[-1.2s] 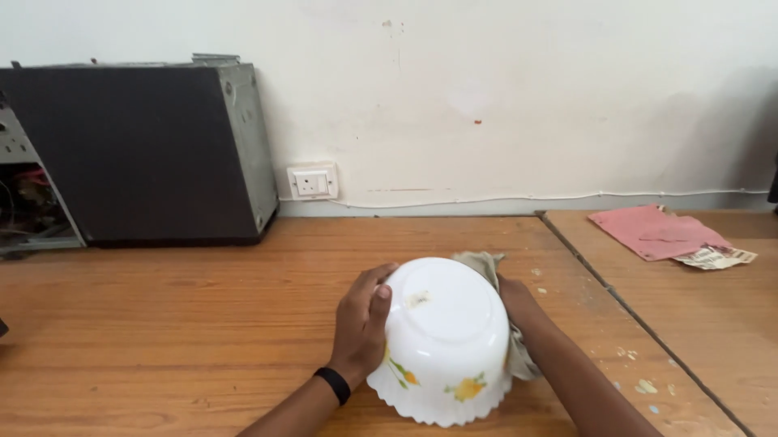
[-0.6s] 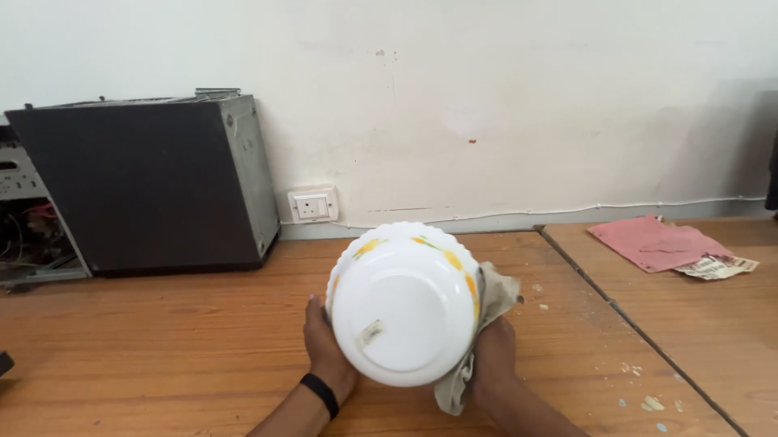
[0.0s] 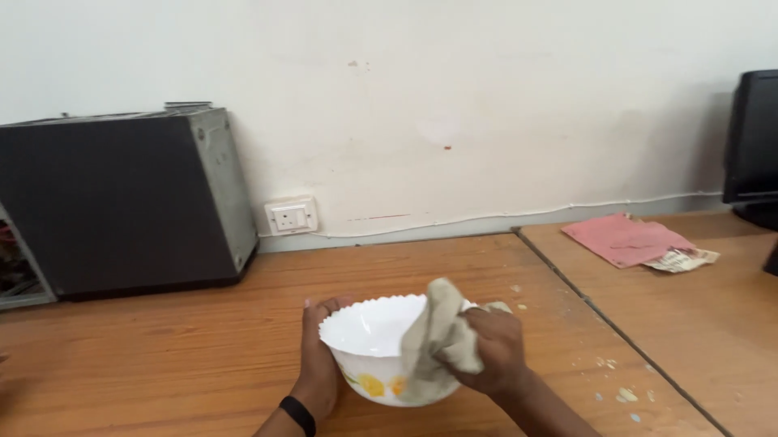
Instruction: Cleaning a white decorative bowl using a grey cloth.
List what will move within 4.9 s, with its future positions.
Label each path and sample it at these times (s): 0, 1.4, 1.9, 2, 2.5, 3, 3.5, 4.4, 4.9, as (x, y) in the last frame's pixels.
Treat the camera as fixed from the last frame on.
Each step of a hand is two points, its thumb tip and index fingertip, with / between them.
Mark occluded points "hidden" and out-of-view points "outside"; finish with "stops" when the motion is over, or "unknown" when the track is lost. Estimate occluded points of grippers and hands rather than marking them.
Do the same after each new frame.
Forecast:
white floral bowl with scalloped rim: (387, 348) (398, 322) (400, 321) (407, 324) (410, 321) (404, 320) (401, 318) stops
grey cloth: (438, 342) (401, 371) (401, 378) (400, 380) (397, 377) (393, 373) (395, 370) stops
left hand: (306, 298)/(348, 303) (379, 343)/(376, 359) (386, 347)/(373, 366) (387, 344)/(377, 366) (381, 338)/(369, 367) (364, 330)/(363, 352) (367, 329)/(365, 356) (373, 329)/(363, 355) (376, 330)/(363, 356)
right hand: (438, 335)/(454, 325) (417, 367)/(420, 349) (421, 370)/(422, 350) (417, 373)/(424, 355) (412, 380)/(424, 360) (413, 367)/(410, 345) (407, 367)/(416, 355) (395, 366)/(414, 358) (398, 364)/(414, 355)

